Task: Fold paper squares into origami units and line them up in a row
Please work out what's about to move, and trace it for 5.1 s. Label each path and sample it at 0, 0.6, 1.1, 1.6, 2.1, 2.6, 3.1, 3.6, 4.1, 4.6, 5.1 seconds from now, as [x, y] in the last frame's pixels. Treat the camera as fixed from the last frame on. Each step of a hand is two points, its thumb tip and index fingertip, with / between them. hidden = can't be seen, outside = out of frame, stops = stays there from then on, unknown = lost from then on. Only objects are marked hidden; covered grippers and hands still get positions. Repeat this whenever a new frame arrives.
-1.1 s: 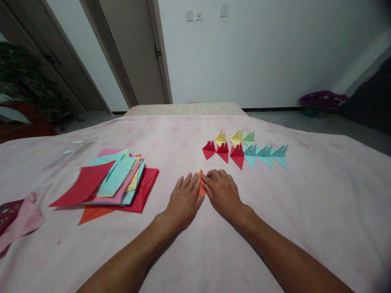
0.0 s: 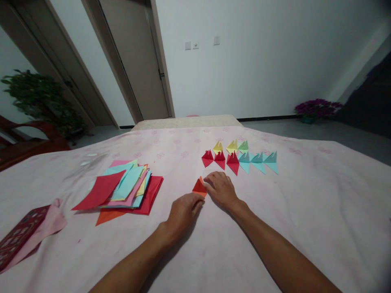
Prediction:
orange folded origami paper: [199, 190] [200, 192] [193, 190] [178, 187] [181, 187] [190, 184] [192, 184] [194, 185] [190, 187] [189, 188] [189, 190]
left hand: [206, 215]/[209, 205] [200, 191]/[194, 190] [192, 188]/[191, 189] [183, 188]/[183, 188] [186, 187]/[184, 187] [183, 186]/[189, 188] [186, 186]/[191, 188] [187, 186]/[192, 187] [191, 189]/[188, 190] [189, 189]/[186, 188] [188, 187]/[185, 180]
right hand: [204, 184]/[206, 182] [208, 185]/[208, 184] [198, 186]/[197, 185] [190, 185]/[192, 184] [193, 189]/[194, 190] [195, 181]/[195, 185] [195, 180]/[196, 184] [196, 180]/[197, 184] [192, 185]/[195, 188] [190, 189]/[191, 191] [190, 189]/[191, 192]

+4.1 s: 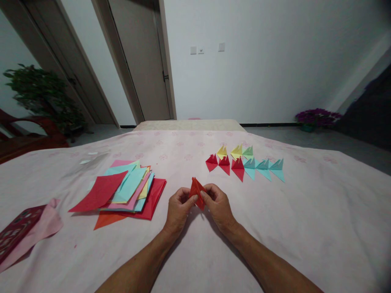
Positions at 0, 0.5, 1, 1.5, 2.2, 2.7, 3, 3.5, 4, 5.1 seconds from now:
orange folded origami paper: [197, 193] [196, 194] [196, 196] [194, 197] [195, 193] [196, 199] [196, 199] [196, 195] [196, 197] [192, 205]
left hand: [199, 195]/[195, 196] [196, 194]/[193, 194] [195, 193]/[192, 185] [195, 194]/[191, 194] [193, 199]/[192, 201] [198, 199]/[198, 198] [200, 200]/[198, 198] [196, 197]/[194, 198] [197, 197]/[192, 200] [192, 189]/[191, 194]
right hand: [200, 191]/[202, 195] [197, 195]/[198, 197] [198, 195]/[198, 198] [199, 194]/[201, 191] [203, 194]/[204, 192] [202, 194]/[203, 192] [204, 193]/[204, 191] [200, 194]/[200, 188] [200, 190]/[198, 190] [195, 197]/[197, 185]

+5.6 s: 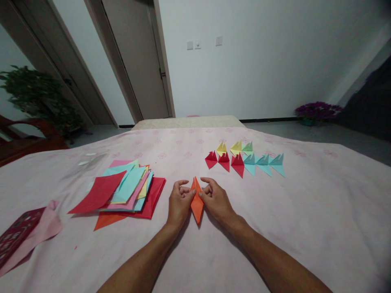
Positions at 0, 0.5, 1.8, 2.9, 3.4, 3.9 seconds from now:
left hand: [195, 189]/[188, 183] [200, 204]/[204, 196] [210, 211]/[204, 182] [204, 229]/[210, 206] [200, 219]/[208, 211] [195, 202]/[202, 195]
right hand: [200, 192]/[200, 180] [208, 193]/[204, 181] [207, 192]/[204, 185] [208, 192]/[202, 185] [210, 196]/[202, 195] [210, 201]/[201, 194]

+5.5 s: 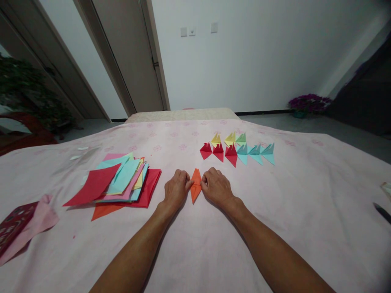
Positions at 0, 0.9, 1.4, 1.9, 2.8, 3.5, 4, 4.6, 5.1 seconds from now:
orange folded origami paper: [195, 186] [196, 178] [196, 173] [195, 173] [195, 173] [193, 168] [199, 170] [198, 182] [197, 182]
right hand: [204, 180]/[206, 182] [205, 176]/[206, 169] [201, 179]/[204, 168] [201, 176]/[200, 176] [203, 174]/[203, 176] [213, 166]/[208, 164] [197, 175]/[198, 173] [198, 180]/[198, 182] [202, 187]/[200, 188]

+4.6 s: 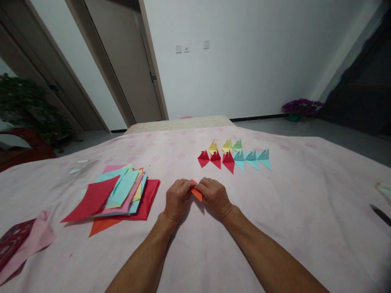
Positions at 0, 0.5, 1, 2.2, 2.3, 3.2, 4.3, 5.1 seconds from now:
orange folded origami paper: [196, 191] [194, 191] [194, 188] [195, 194] [195, 194] [197, 198] [197, 201] [193, 200]
left hand: [194, 190]/[196, 188] [192, 198]/[194, 198] [192, 191]/[188, 194] [178, 183]/[182, 179] [184, 187]/[186, 184] [192, 198]/[191, 191] [193, 191]/[194, 192] [190, 188]/[190, 188]
right hand: [196, 189]/[196, 191] [200, 196]/[198, 197] [199, 189]/[202, 193] [209, 183]/[206, 187] [207, 183]/[205, 186] [197, 197]/[202, 195] [197, 189]/[197, 188] [197, 187]/[194, 186]

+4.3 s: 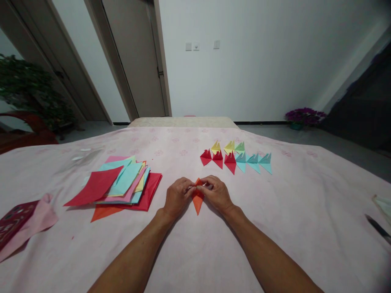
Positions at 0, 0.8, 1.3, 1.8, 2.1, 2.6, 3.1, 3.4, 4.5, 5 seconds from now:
orange folded origami paper: [198, 197] [195, 195] [196, 198] [199, 198] [198, 197] [198, 196] [196, 191] [197, 194] [189, 190] [189, 189]
left hand: [195, 187]/[196, 188] [193, 184]/[193, 183] [193, 186]/[194, 186] [195, 186]/[194, 186] [196, 186]/[194, 185] [195, 189]/[196, 190] [192, 192]/[193, 186] [195, 193]/[195, 189] [190, 191]/[189, 180] [194, 197]/[188, 175]
right hand: [200, 186]/[199, 184] [200, 184]/[197, 183] [201, 184]/[197, 176] [200, 183]/[198, 171] [199, 183]/[198, 170] [205, 183]/[197, 177] [204, 188]/[200, 179] [200, 186]/[199, 182] [196, 190]/[196, 186] [189, 184]/[190, 186]

